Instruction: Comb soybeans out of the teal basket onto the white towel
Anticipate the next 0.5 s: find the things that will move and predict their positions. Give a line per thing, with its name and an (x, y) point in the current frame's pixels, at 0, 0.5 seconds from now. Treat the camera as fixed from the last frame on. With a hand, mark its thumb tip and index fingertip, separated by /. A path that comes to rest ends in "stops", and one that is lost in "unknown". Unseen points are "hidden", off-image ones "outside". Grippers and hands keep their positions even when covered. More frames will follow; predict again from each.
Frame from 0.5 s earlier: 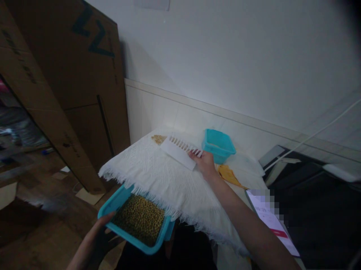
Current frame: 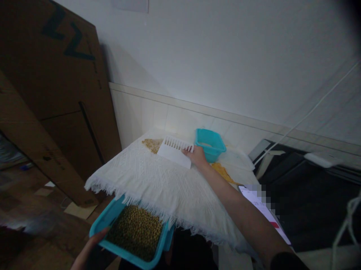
white slotted plastic comb: (176, 151) (187, 151)
right hand: (180, 150)/(185, 152) (193, 154)/(193, 157)

